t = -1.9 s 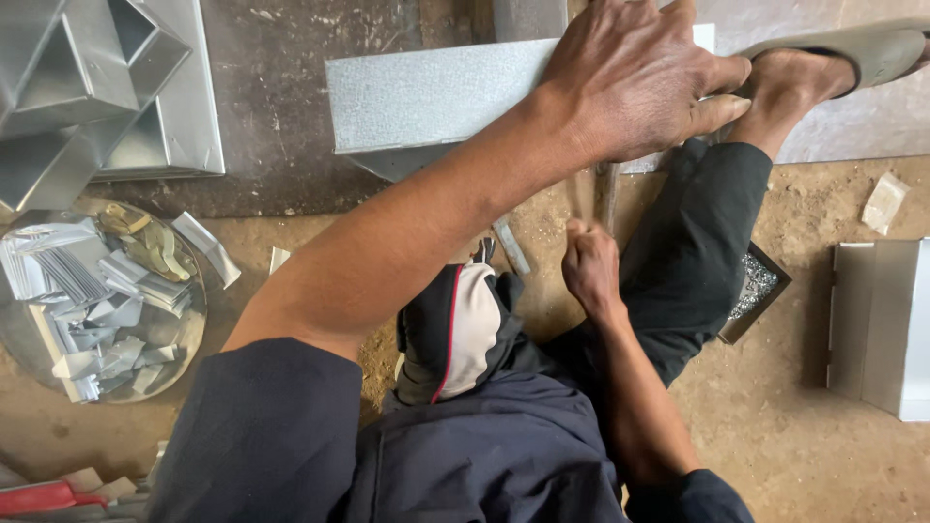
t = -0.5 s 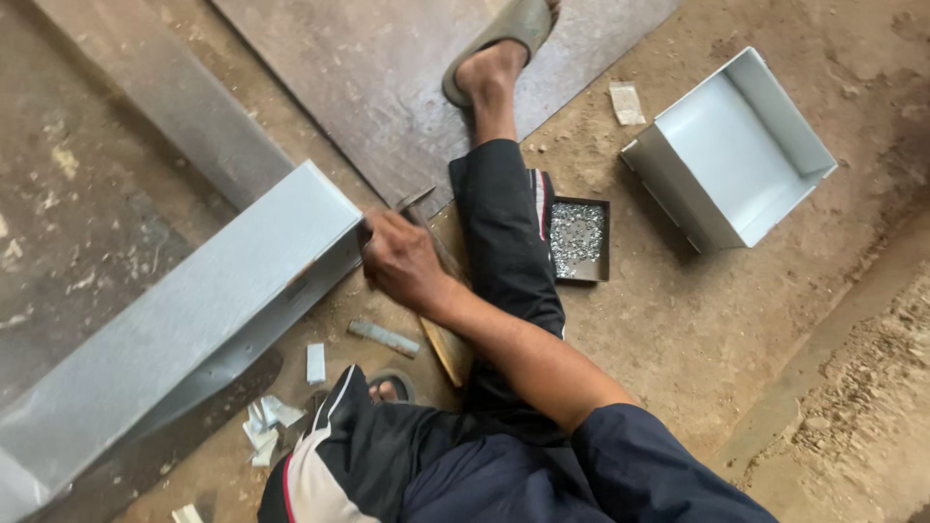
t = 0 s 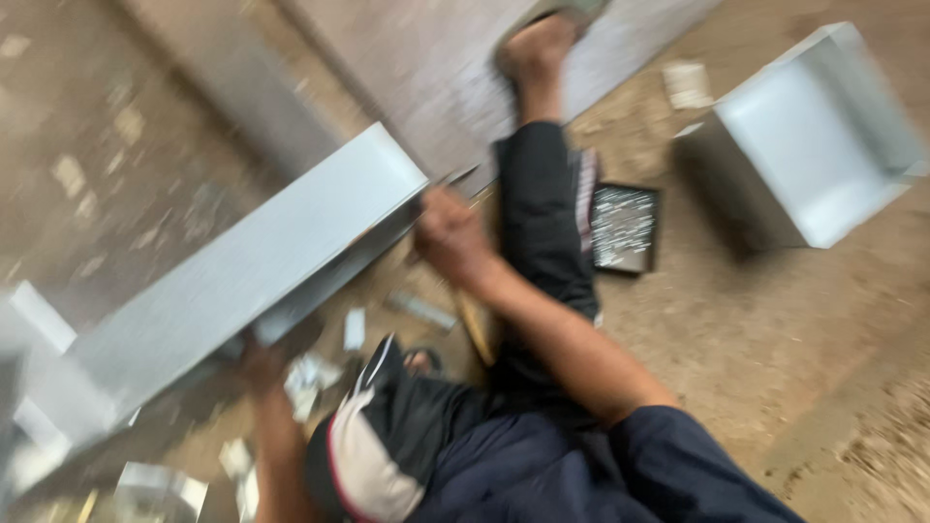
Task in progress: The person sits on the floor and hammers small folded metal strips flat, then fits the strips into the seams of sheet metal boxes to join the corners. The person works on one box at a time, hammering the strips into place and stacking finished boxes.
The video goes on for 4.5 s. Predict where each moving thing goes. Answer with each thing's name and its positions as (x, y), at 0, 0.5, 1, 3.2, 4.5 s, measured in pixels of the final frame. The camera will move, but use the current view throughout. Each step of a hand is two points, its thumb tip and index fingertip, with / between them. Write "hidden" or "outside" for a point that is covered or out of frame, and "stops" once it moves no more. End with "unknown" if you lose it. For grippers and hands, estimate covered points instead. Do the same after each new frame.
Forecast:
square sheet metal box: (240, 291) (351, 212) (476, 106) hidden (492, 91)
hammer with light wooden handle: (472, 323) (472, 323) (438, 339) (435, 266) (430, 272)
left hand: (243, 296)/(216, 299) (278, 326)/(187, 288) (486, 138)/(423, 58) unknown
right hand: (417, 238)/(425, 228) (439, 208)/(439, 209) (389, 257)/(400, 253) (454, 276)/(468, 298) (456, 280)/(464, 286)

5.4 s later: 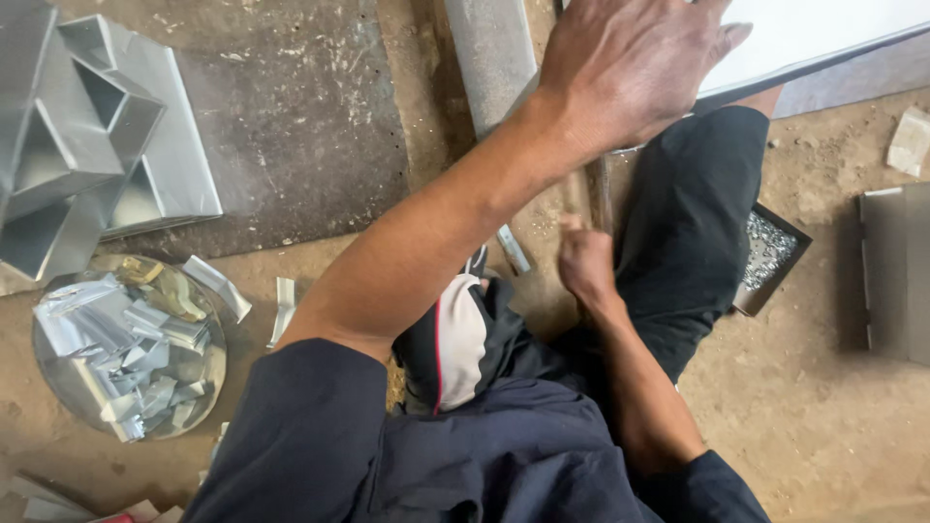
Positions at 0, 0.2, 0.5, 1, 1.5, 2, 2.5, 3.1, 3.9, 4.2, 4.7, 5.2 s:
square sheet metal box: (770, 44) (714, 40) (629, 36) (488, 52) (480, 72) (480, 72) (480, 72) (512, 51) (491, 62) (487, 56) stops
hammer with light wooden handle: (573, 211) (584, 242) (533, 236) (533, 236) (533, 236) (533, 236) (533, 236) (533, 236) (533, 236) (543, 229) (579, 225) (577, 128)
short dark steel punch: hidden hidden (416, 270) (416, 270) (416, 270) (415, 273) (419, 176) (475, 144) (483, 194) (439, 100) (502, 112) (502, 98)
right hand: (562, 226)/(569, 253) (580, 242)/(569, 277) (546, 249)/(565, 232) (595, 230)/(601, 221) (738, 259)/(734, 250) (740, 234)/(734, 230) (608, 209)/(606, 204) (517, 149)/(524, 147) (559, 159)/(556, 153) (529, 240)/(547, 240) (575, 268)/(587, 285) (586, 189)/(585, 220)

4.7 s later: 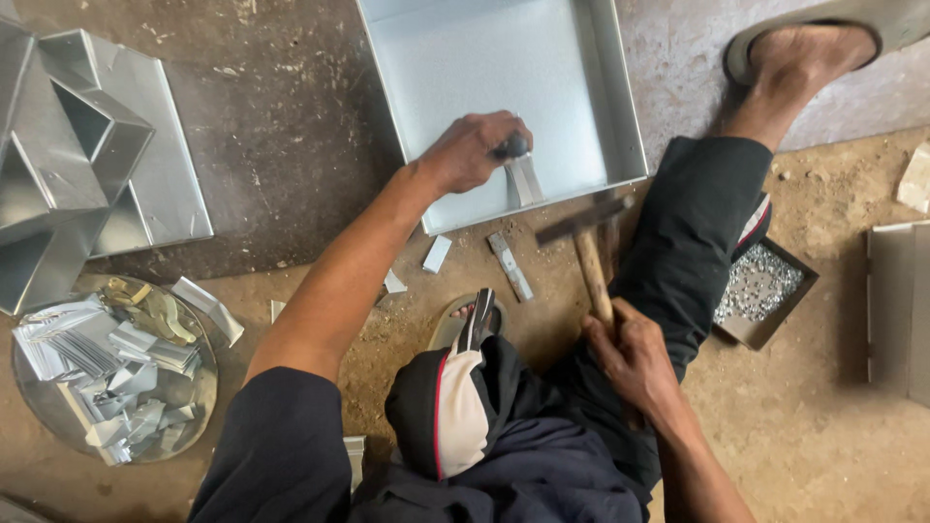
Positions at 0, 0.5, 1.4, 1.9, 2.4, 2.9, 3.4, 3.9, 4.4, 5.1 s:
square sheet metal box: (501, 99) (501, 99) (501, 99) (501, 99) (501, 99) (505, 95) (583, 89) (498, 77) (492, 36) (492, 36)
hammer with light wooden handle: (590, 269) (599, 189) (580, 185) (600, 215) (563, 262) (550, 267) (550, 267) (550, 267) (557, 256) (591, 250)
short dark steel punch: (513, 147) (513, 133) (517, 142) (522, 141) (419, 287) hidden hidden hidden hidden hidden
left hand: (518, 155)/(524, 148) (518, 154)/(522, 138) (507, 145)/(525, 139) (510, 137)/(531, 127) (428, 307)/(423, 290) (400, 278)/(373, 243) (440, 181)/(411, 145) (415, 69)/(389, 91) (390, 260)/(395, 254) (375, 289)/(426, 277)
right hand: (583, 309)/(595, 325) (602, 244)/(599, 272) (617, 234)/(620, 251) (617, 256)/(621, 289) (552, 275)/(567, 263) (535, 213)/(554, 208) (724, 197)/(754, 181) (577, 285)/(579, 286) (539, 285)/(557, 279) (569, 279)/(569, 284)

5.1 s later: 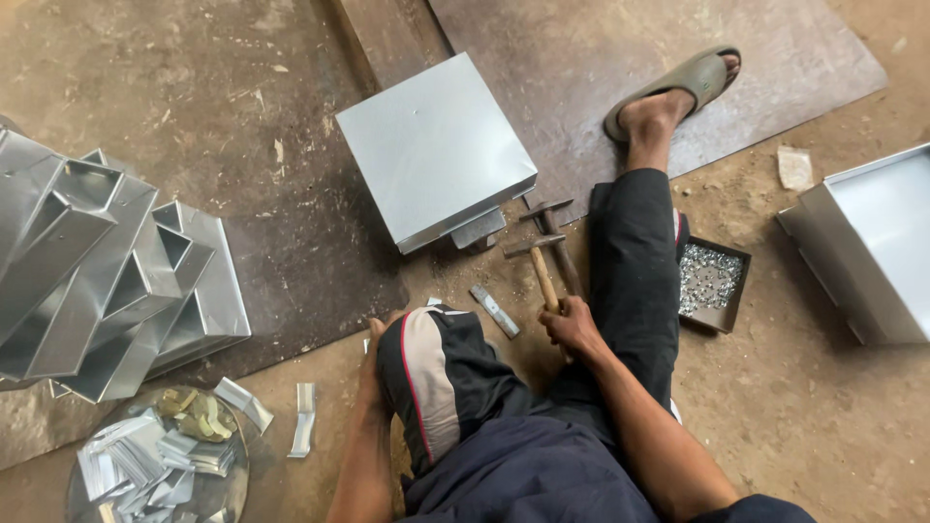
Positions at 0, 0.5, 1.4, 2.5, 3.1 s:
hammer with light wooden handle: (543, 276) (571, 239) (569, 252) (550, 270) (515, 220)
left hand: (373, 323)/(413, 315) (384, 330)/(410, 321) (389, 378)/(408, 381) (544, 269)/(533, 251) (545, 281)/(553, 264)
right hand: (539, 310)/(543, 316) (561, 264)/(568, 270) (541, 275)/(543, 287) (601, 154)/(630, 160) (586, 185)/(630, 201)

